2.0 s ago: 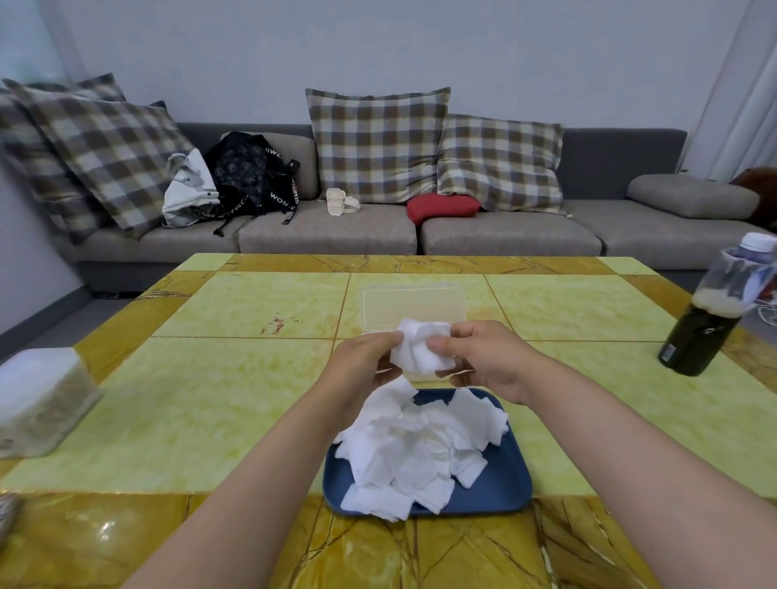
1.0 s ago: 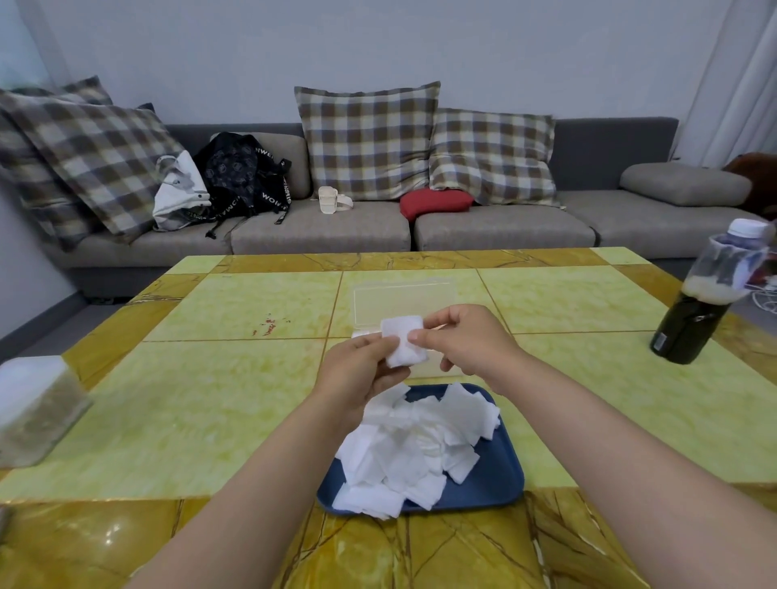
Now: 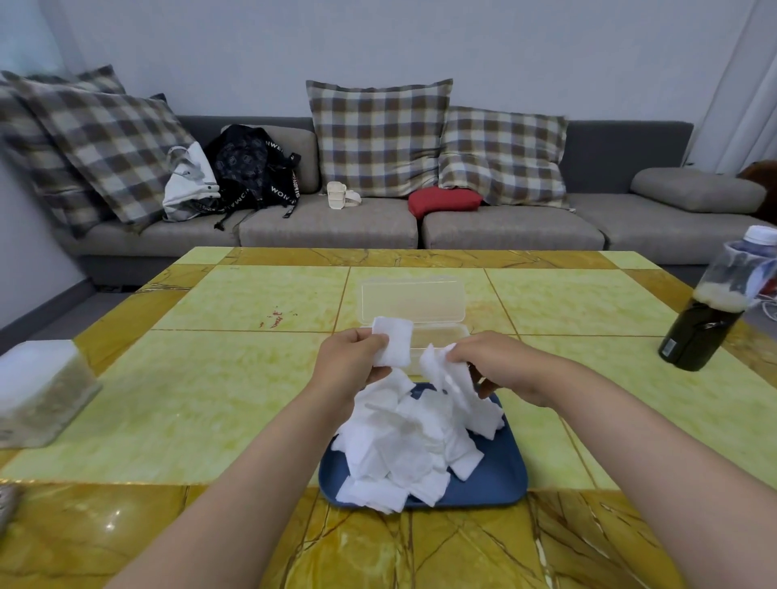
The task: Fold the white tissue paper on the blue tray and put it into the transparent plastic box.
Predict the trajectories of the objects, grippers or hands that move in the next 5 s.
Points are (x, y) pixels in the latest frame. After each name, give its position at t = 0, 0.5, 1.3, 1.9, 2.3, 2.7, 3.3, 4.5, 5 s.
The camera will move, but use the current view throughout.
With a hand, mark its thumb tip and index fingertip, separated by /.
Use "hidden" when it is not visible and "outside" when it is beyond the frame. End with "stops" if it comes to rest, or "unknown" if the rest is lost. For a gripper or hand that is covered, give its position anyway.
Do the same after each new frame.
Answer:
white folded tissue stack: (392, 341) (399, 340) (432, 341) (417, 329) (421, 330) (423, 328) (420, 326) hidden hidden
white tissue piece: (447, 370) (432, 339) (431, 321) hidden hidden hidden hidden hidden hidden
left hand: (381, 337)/(384, 340) (395, 339)/(401, 340) (420, 327)/(434, 336) (421, 349)/(426, 333) (412, 323)/(424, 332) (414, 333)/(417, 336) (385, 333)/(386, 317) (400, 337)/(400, 310) (431, 398)/(432, 385)
right hand: (450, 359)/(467, 365) (433, 322)/(424, 326) (439, 301)/(430, 308) (422, 312)/(424, 317) (420, 313)/(429, 311) (427, 317)/(425, 328) (432, 332)/(439, 324) (430, 318)/(417, 324) (465, 417)/(469, 398)

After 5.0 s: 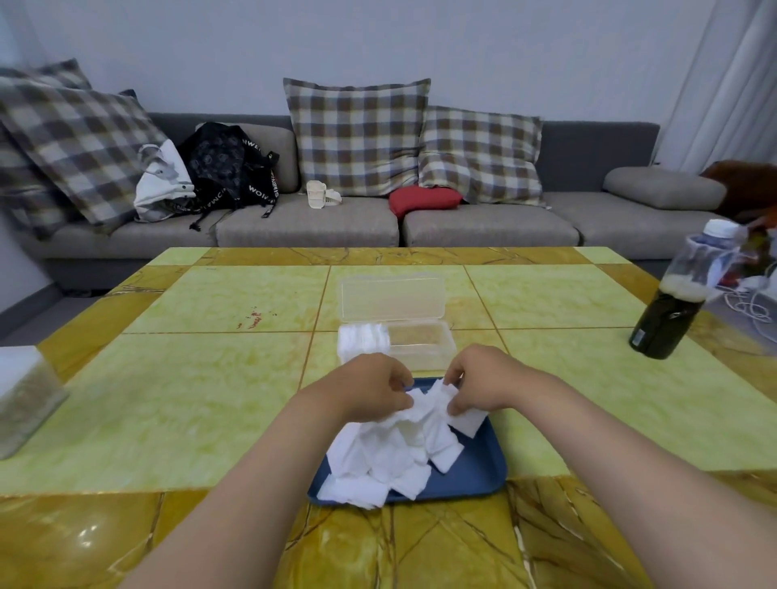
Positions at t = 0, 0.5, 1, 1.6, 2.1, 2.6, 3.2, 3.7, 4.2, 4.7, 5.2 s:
white folded tissue stack: (447, 401) (434, 351) (376, 334) (372, 344) (394, 340) (373, 337) (331, 332) (355, 334) (379, 323) (330, 321) (360, 333)
left hand: (411, 393)/(413, 380) (423, 354)/(418, 361) (364, 328)/(369, 331) (367, 338)/(373, 340) (373, 321)/(394, 333) (370, 328)/(373, 335) (324, 326)/(331, 330) (350, 328)/(358, 335) (356, 305)/(381, 317) (328, 326)/(330, 323) (354, 326)/(361, 332)
right hand: (446, 411)/(450, 392) (436, 335)/(435, 343) (420, 369)/(400, 365) (410, 331)/(414, 341) (392, 337)/(403, 336) (370, 328)/(389, 332) (374, 398)/(354, 391) (395, 324)/(394, 315) (379, 325)/(388, 321) (358, 420)/(365, 401) (390, 318)/(386, 311)

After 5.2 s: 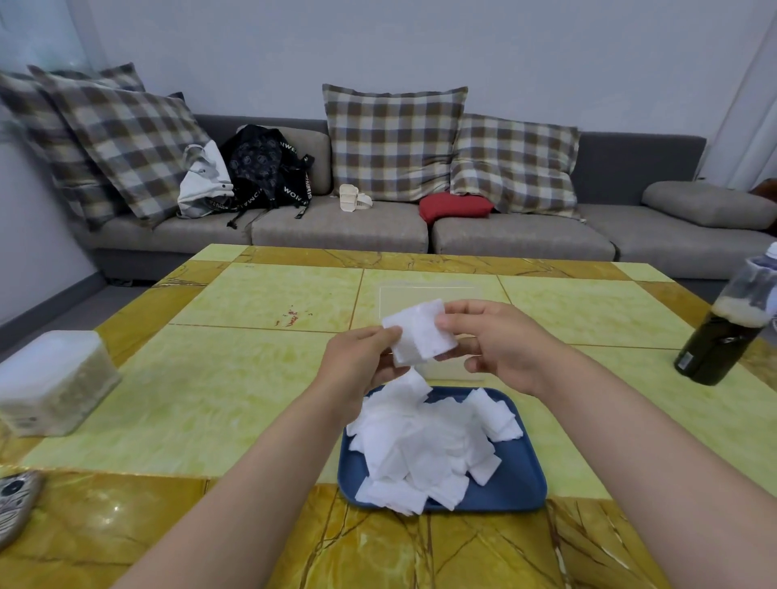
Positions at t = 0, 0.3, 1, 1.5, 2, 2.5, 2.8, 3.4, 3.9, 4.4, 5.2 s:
white folded tissue stack: (402, 339) (424, 338) (390, 338) (389, 340) (410, 366) (438, 359) (430, 356) (451, 326) (422, 349) (428, 351) hidden
white tissue piece: hidden hidden hidden (441, 409) (456, 370) (439, 356) hidden hidden hidden hidden hidden
white folded tissue stack: hidden hidden hidden hidden hidden hidden hidden (425, 414) (425, 414) (425, 414) (426, 393)
left hand: (397, 332)/(403, 338) (412, 339)/(425, 338) (388, 341)/(390, 345) (385, 339)/(387, 340) (409, 366)/(405, 377) (426, 339)/(439, 353) (424, 347)/(431, 357) (412, 321)/(413, 314) (410, 336)/(411, 321) (430, 348)/(427, 323) (418, 365)/(418, 374)
right hand: (436, 326)/(431, 319) (431, 332)/(436, 331) (416, 435)/(420, 414) (440, 397)/(426, 386) (462, 356)/(454, 349) (440, 342)/(437, 328) (436, 322)/(447, 305) (456, 332)/(469, 335) (431, 337)/(438, 347) (441, 346)/(437, 353) (434, 396)/(444, 393)

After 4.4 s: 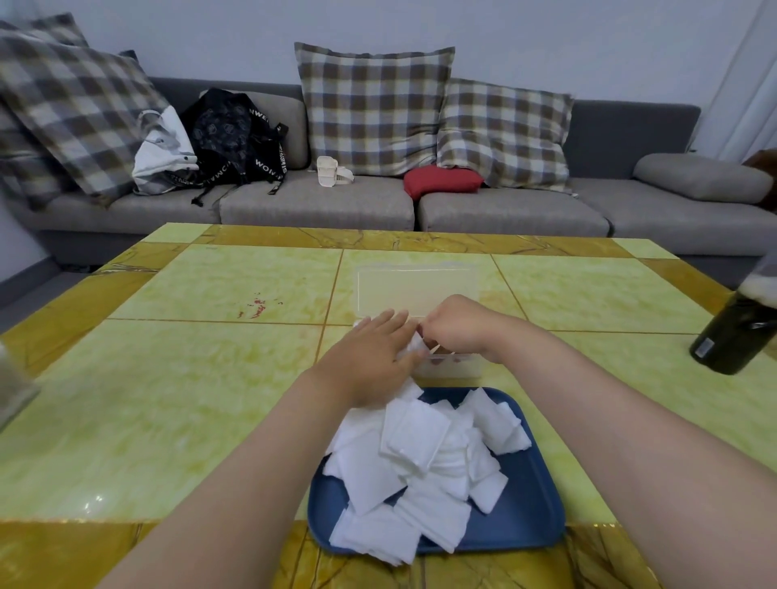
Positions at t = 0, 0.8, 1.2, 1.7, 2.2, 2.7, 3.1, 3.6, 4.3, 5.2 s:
white folded tissue stack: (415, 432) (417, 403) (428, 369) (439, 380) (436, 375) (419, 367) (452, 372) (430, 371) (397, 360) (418, 364)
left hand: (420, 344)/(415, 313) (406, 369)/(406, 379) (406, 355)/(415, 368) (421, 364)/(432, 372) (435, 370)/(426, 381) (414, 362)/(414, 368) (436, 362)/(448, 368) (429, 374)/(420, 377) (390, 360)/(384, 371) (416, 360)/(410, 376)
right hand: (433, 339)/(428, 348) (426, 407)/(439, 403) (436, 358)/(439, 351) (439, 368)/(445, 366) (442, 353)/(457, 351) (480, 437)/(480, 427) (453, 368)/(468, 371) (438, 348)/(461, 343) (460, 430)/(454, 416) (423, 338)/(444, 335)

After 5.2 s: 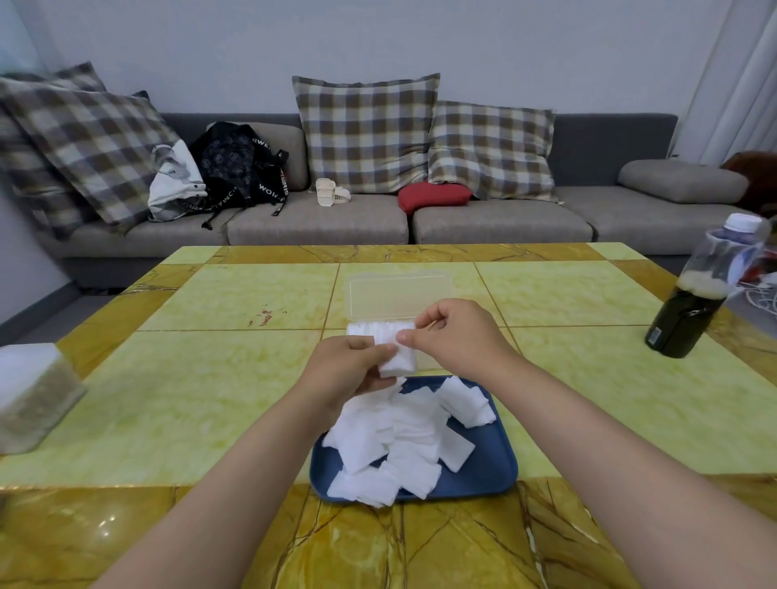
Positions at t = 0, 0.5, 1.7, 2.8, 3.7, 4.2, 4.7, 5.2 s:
white folded tissue stack: (396, 352) (372, 345) (410, 336) (408, 340) (426, 333) (407, 338) (407, 341) hidden
left hand: (393, 349)/(390, 363) (366, 346)/(363, 357) (383, 318)/(402, 333) (401, 342)/(407, 345) (399, 334)/(402, 319) (409, 340)/(406, 305) (412, 339)/(413, 311) (425, 375)/(433, 367)
right hand: (397, 330)/(416, 329) (407, 419)/(405, 400) (423, 334)/(422, 338) (411, 324)/(430, 321) (434, 332)/(442, 326) (421, 328)/(417, 339) (442, 324)/(426, 325) (455, 410)/(469, 402)

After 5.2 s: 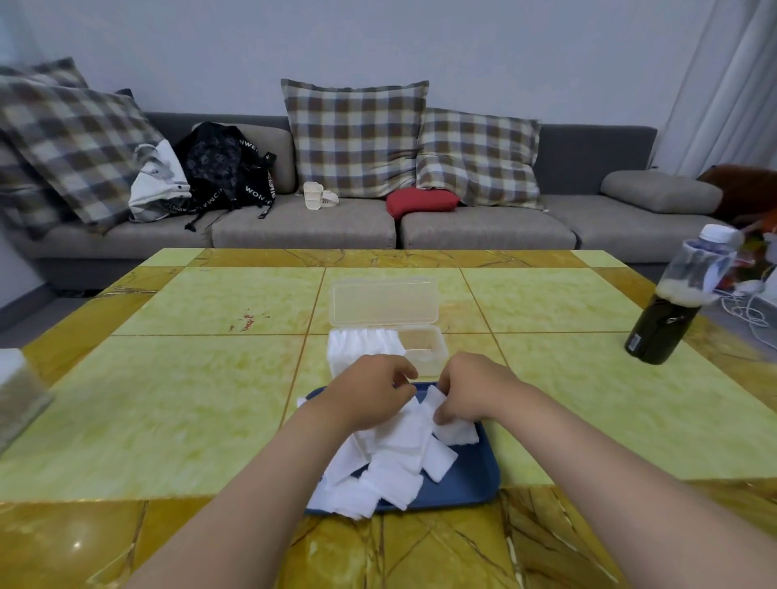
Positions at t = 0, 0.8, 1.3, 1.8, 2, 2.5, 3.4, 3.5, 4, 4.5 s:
white folded tissue stack: (447, 415) (407, 348) (411, 350) (392, 361) (395, 364) (387, 361) (403, 367) (386, 357) (377, 355) (377, 354)
white tissue square: hidden (450, 411) (450, 411) (452, 413) (451, 419) (429, 367) (405, 368) hidden hidden hidden
white tissue square: hidden (406, 406) (406, 406) (406, 406) (406, 406) (406, 406) (406, 406) (406, 406) (402, 405) (413, 351)
left hand: (408, 382)/(416, 374) (386, 347)/(394, 352) (392, 344)/(407, 350) (385, 363)/(385, 367) (386, 367)/(384, 373) (377, 354)/(375, 374) (403, 354)/(396, 372) (381, 352)/(374, 369) (370, 349)/(364, 356) (373, 348)/(372, 360)
right hand: (438, 418)/(452, 409) (419, 340)/(424, 340) (415, 343)/(420, 349) (453, 400)/(437, 392) (450, 413)/(438, 391) (435, 364)/(429, 350) (400, 352)/(400, 321) (413, 344)/(419, 345) (411, 408)/(401, 397) (416, 345)/(411, 339)

